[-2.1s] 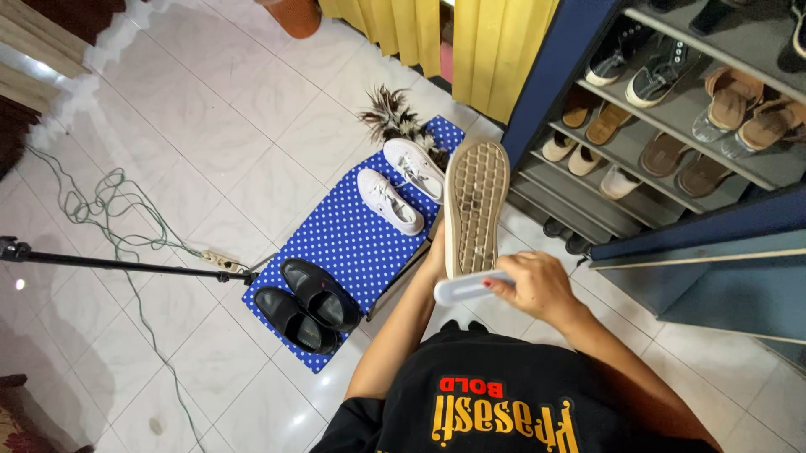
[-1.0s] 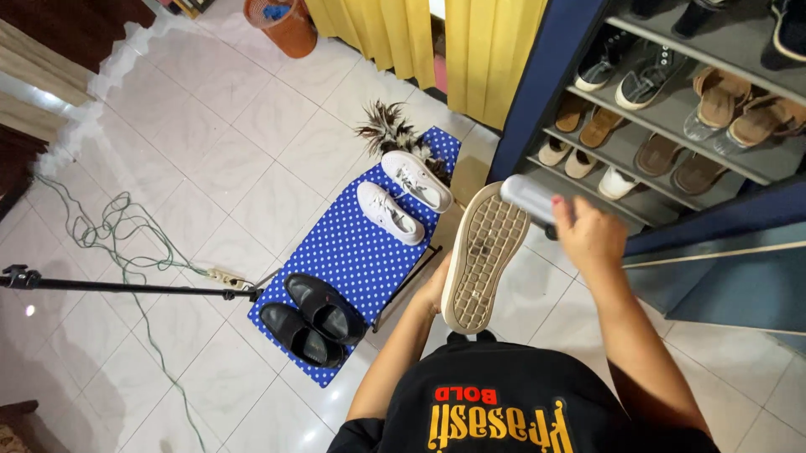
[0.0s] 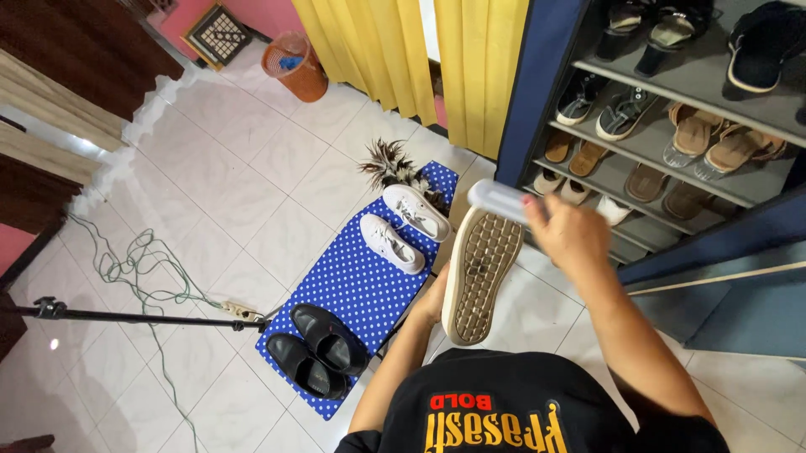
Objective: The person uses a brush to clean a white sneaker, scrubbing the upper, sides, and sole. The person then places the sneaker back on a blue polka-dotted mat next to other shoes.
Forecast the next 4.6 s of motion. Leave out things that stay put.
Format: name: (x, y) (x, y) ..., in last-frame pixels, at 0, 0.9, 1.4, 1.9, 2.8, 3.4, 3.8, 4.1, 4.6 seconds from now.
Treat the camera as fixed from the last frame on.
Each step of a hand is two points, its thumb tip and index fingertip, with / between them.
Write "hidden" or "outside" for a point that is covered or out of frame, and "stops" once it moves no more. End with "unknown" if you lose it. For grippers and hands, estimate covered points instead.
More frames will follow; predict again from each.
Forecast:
white sneaker with tan sole: (480, 269) (470, 276) (464, 275) (469, 272) (473, 273) (467, 263) (461, 246) (462, 242) (462, 234)
gray and white shoe brush: (508, 204) (516, 219) (495, 238) (494, 231) (470, 256) (466, 294) (467, 296) (488, 252) (468, 299)
left hand: (456, 257)/(481, 259) (451, 262)/(478, 269) (450, 265)/(475, 272) (447, 259)/(475, 267) (450, 267)/(476, 272) (446, 265)/(475, 273) (443, 247)/(472, 253) (446, 238)/(475, 245) (446, 235)/(473, 240)
right hand: (527, 197)/(547, 217) (533, 213)/(547, 222) (510, 234)/(529, 245) (509, 233)/(523, 237) (477, 272)/(498, 261) (476, 307)/(486, 292) (481, 310)/(486, 285) (493, 273)/(509, 258) (480, 318)/(497, 295)

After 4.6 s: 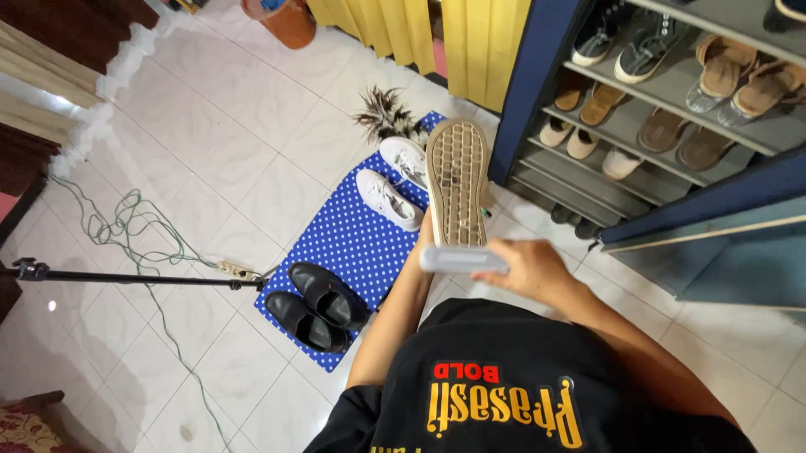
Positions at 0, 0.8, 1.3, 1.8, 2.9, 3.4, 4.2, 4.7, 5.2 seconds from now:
white sneaker with tan sole: (458, 191) (437, 208) (449, 203) (463, 203) (474, 231) (474, 238) (470, 224) (465, 208) (452, 203)
gray and white shoe brush: (465, 259) (480, 273) (487, 255) (490, 231) (509, 195) (528, 171) (478, 239) (467, 274) (477, 268)
left hand: (442, 193)/(470, 197) (430, 216)/(451, 220) (442, 207)/(464, 212) (448, 202)/(476, 213) (457, 220)/(481, 227) (456, 229)/(479, 234) (449, 222)/(475, 226) (449, 213)/(475, 217) (436, 208)/(462, 214)
right hand: (476, 278)/(495, 255) (489, 290)/(512, 272) (495, 273)/(512, 258) (497, 251)/(522, 238) (514, 216)/(534, 198) (523, 197)/(550, 195) (486, 259)/(500, 241) (480, 285)/(494, 265) (487, 285)/(503, 268)

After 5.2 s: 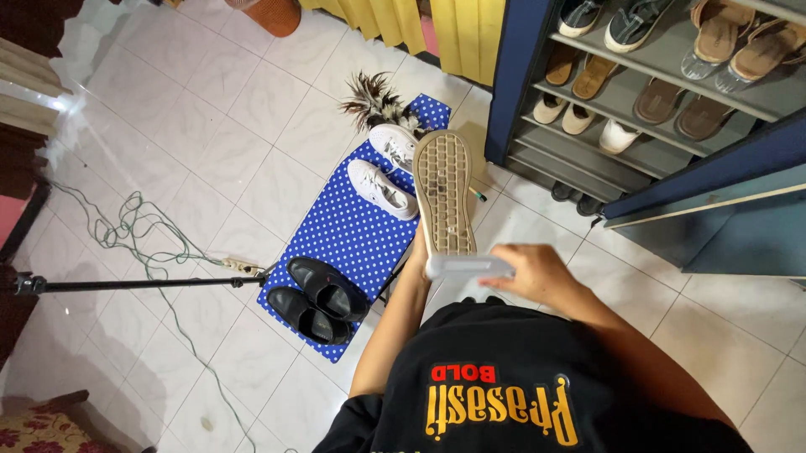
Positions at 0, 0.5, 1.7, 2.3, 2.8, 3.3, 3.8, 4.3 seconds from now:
white sneaker with tan sole: (445, 199) (456, 209) (480, 235) (470, 219) (451, 195) (452, 219) (471, 199) (463, 204)
gray and white shoe brush: (471, 267) (484, 235) (464, 215) (501, 220) (507, 230) (501, 213) (528, 214) (494, 270)
left hand: (429, 204)/(456, 209) (441, 211)/(468, 216) (459, 225)/(487, 233) (451, 218)/(480, 226) (432, 202)/(460, 195) (456, 219)/(454, 203) (425, 206)/(451, 198) (413, 204)/(446, 198)
right hand: (482, 283)/(497, 265) (485, 259)/(506, 245) (477, 234)/(491, 216) (502, 245)/(520, 232) (506, 257)/(514, 247) (509, 229)/(481, 244) (504, 244)/(507, 242) (516, 285)/(500, 249)

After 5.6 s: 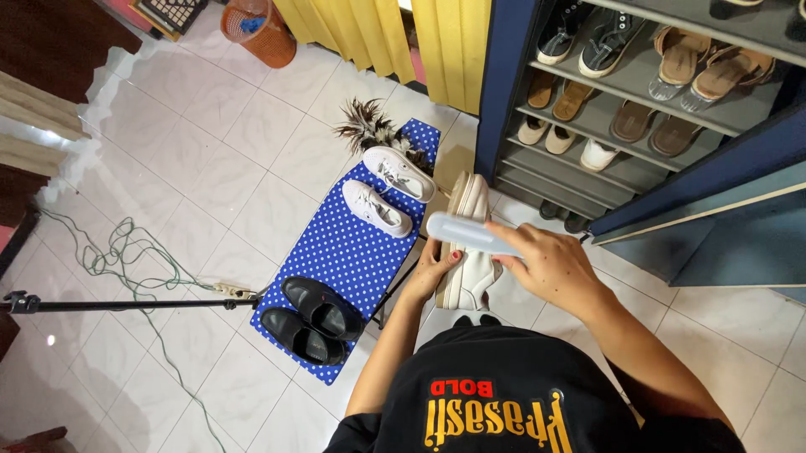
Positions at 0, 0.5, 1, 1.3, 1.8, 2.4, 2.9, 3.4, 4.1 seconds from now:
white sneaker with tan sole: (469, 244) (462, 258) (433, 213) (407, 210) (419, 219) (406, 226) (430, 227) (443, 244) (439, 250)
gray and white shoe brush: (476, 235) (506, 175) (487, 180) (463, 228) (456, 273) (462, 252) (457, 268) (464, 243) (456, 222)
left hand: (460, 256)/(449, 225) (444, 260)/(454, 243) (416, 218)/(443, 203) (392, 201)/(418, 182) (390, 216)/(417, 199) (383, 219)/(411, 205) (400, 224)/(418, 216) (419, 233)/(434, 224) (410, 237)/(441, 231)
right hand: (499, 253)/(495, 217) (537, 190)/(527, 166) (504, 212)/(505, 188) (483, 261)/(480, 232) (479, 282)/(464, 264) (488, 271)/(474, 243) (491, 275)/(468, 254) (493, 256)/(473, 233) (489, 247)/(473, 212)

